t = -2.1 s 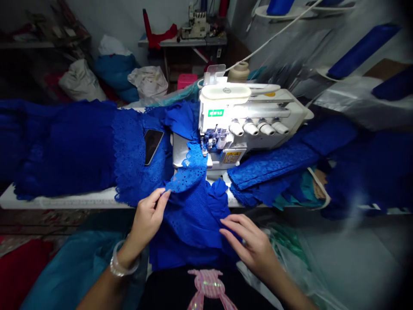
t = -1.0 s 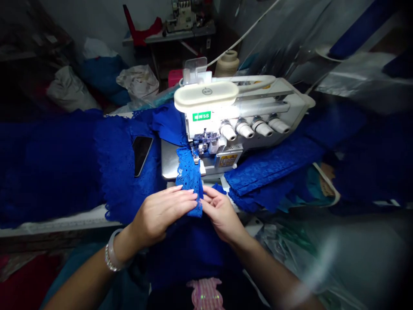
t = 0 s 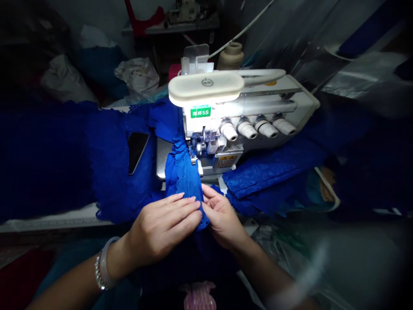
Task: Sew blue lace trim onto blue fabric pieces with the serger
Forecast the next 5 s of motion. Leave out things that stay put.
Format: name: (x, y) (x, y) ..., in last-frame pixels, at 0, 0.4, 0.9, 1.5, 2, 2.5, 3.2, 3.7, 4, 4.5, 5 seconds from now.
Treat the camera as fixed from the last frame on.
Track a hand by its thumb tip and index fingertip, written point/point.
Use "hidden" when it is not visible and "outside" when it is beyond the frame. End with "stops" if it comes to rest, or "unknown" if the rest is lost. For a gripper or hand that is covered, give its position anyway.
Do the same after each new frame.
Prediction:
blue fabric piece with lace trim: (187, 185) (183, 195) (183, 192) (187, 180) (188, 174) (185, 174) (186, 188) (185, 188) (187, 189) (178, 157) (173, 151)
left hand: (188, 224)/(202, 218) (179, 200)/(189, 187) (173, 186)/(183, 179) (194, 236)/(207, 226) (192, 224)/(202, 217) (180, 210)/(196, 206) (194, 250)/(204, 246) (196, 257)/(204, 252) (188, 188)/(197, 176) (181, 184)/(194, 180) (161, 154)/(169, 134)
right hand: (191, 199)/(185, 185) (192, 193)/(187, 186) (192, 197)/(186, 189) (197, 194)/(189, 183) (197, 192)/(189, 186) (192, 222)/(191, 211) (201, 253)/(204, 226) (209, 250)/(195, 240) (204, 255)/(188, 251) (206, 214)/(191, 203) (197, 179)/(191, 168)

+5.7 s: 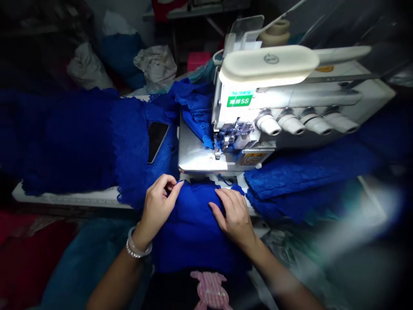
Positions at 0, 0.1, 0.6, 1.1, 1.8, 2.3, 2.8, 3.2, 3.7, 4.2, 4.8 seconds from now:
blue fabric piece: (194, 222) (193, 223) (209, 229) (206, 210) (207, 215) (228, 222) (196, 230) stops
blue lace trim strip: hidden hidden hidden hidden hidden (312, 164) (300, 185) (229, 202) (204, 204) (207, 191) (208, 195)
left hand: (180, 185)/(175, 188) (183, 186)/(174, 190) (228, 186)/(238, 180) (212, 159)/(213, 159) (211, 177)/(220, 161) (209, 207)/(222, 202) (280, 195)/(292, 199) (223, 185)/(227, 197) (207, 160)/(207, 153) (206, 159)/(206, 153) (205, 159)/(202, 160)
right hand: (213, 203)/(215, 191) (212, 207)/(216, 193) (221, 201)/(220, 198) (215, 186)/(219, 165) (213, 192)/(228, 160) (268, 186)/(261, 182) (292, 200)/(298, 181) (222, 237)/(215, 208) (208, 206)/(202, 214) (217, 188)/(217, 194) (216, 190)/(219, 199)

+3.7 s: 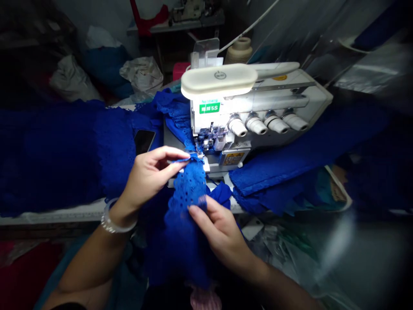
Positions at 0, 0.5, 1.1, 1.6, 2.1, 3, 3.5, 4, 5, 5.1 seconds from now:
blue fabric piece: (165, 241) (165, 241) (165, 241) (165, 241) (184, 235) (198, 227) (201, 215) (197, 207) (173, 198) (174, 197)
blue lace trim strip: (187, 207) (192, 194) (193, 198) (194, 192) (198, 195) (198, 183) (198, 182) (198, 182) (195, 194) (196, 194)
left hand: (188, 164)/(187, 158) (188, 163)/(188, 158) (188, 164)/(186, 165) (192, 151)/(190, 153) (185, 197)/(205, 184) (193, 215)/(207, 196) (191, 229)/(212, 216) (186, 226)/(206, 212) (197, 262)/(202, 256) (218, 284)/(211, 264)
right hand: (191, 208)/(187, 217) (200, 191)/(202, 196) (201, 192)/(204, 201) (202, 180)/(205, 189) (205, 220)/(205, 227) (208, 207)/(197, 192) (204, 201)/(194, 183) (206, 193)/(200, 184) (202, 203)/(194, 184) (202, 201)/(194, 182)

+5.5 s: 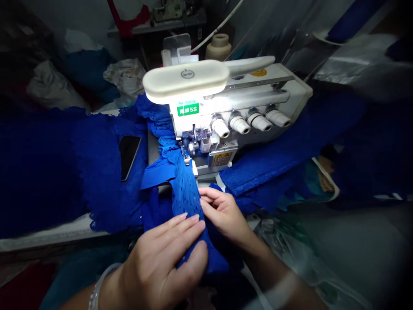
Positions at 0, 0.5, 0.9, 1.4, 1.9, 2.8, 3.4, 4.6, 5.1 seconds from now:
blue fabric piece: (165, 196) (168, 181) (169, 179) (171, 177) (164, 170) (159, 181) (162, 186) (158, 156) (160, 140)
blue lace trim strip: (186, 191) (183, 177) (180, 176) (186, 176) (176, 162) (185, 186) (186, 192) (167, 149) hidden
left hand: (191, 261)/(203, 248) (185, 229)/(196, 211) (172, 219)/(185, 202) (190, 225)/(200, 214) (169, 196)/(181, 185) (189, 241)/(199, 234) (195, 250)/(204, 244) (169, 180)/(185, 178) unknown
right hand: (192, 202)/(186, 199) (187, 202)/(189, 206) (189, 194)/(181, 188) (186, 203)/(177, 189) (185, 195)/(188, 199) (194, 239)/(196, 228) (204, 251)/(202, 219) (196, 191)/(184, 184) (224, 187)/(218, 181)

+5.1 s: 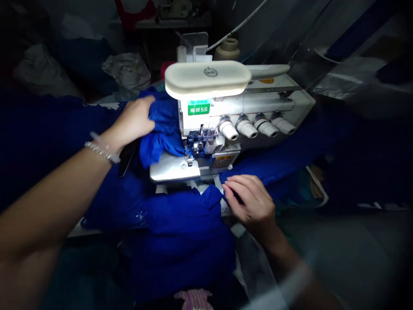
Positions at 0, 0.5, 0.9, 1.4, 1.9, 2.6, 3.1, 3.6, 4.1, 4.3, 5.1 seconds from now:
blue fabric piece: (164, 138) (168, 118) stops
blue fabric piece: (187, 232) (187, 232) (184, 238) (171, 242) (180, 234) (183, 221) (184, 221) (184, 221) (195, 251) (192, 234) (192, 262)
right hand: (227, 188)/(222, 183) (244, 188)/(236, 185) (239, 191)/(234, 181) (175, 232)/(176, 220) (193, 216)/(193, 210) (189, 190)/(198, 159) (191, 194)/(195, 161) (193, 193)/(204, 172) (225, 305)/(201, 296) (230, 225)/(222, 219) (210, 305)/(201, 309)

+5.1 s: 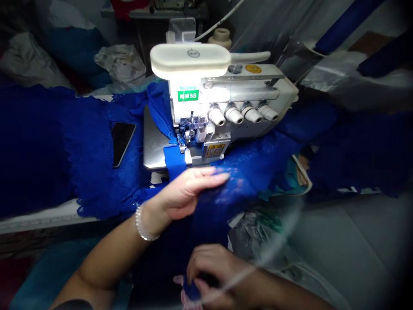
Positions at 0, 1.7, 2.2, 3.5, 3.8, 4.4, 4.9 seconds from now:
blue fabric piece: (187, 228) (187, 228) (187, 228) (187, 228) (187, 228) (187, 228) (177, 231)
blue lace trim strip: (232, 185) (145, 255) (163, 224) (174, 180) (175, 188) (176, 178) (177, 184)
left hand: (223, 176)/(236, 182) (145, 220)/(164, 213) (161, 188)/(171, 191) (170, 156)/(170, 149) (173, 157)/(170, 159) (175, 143)/(173, 147) (168, 213)/(169, 206)

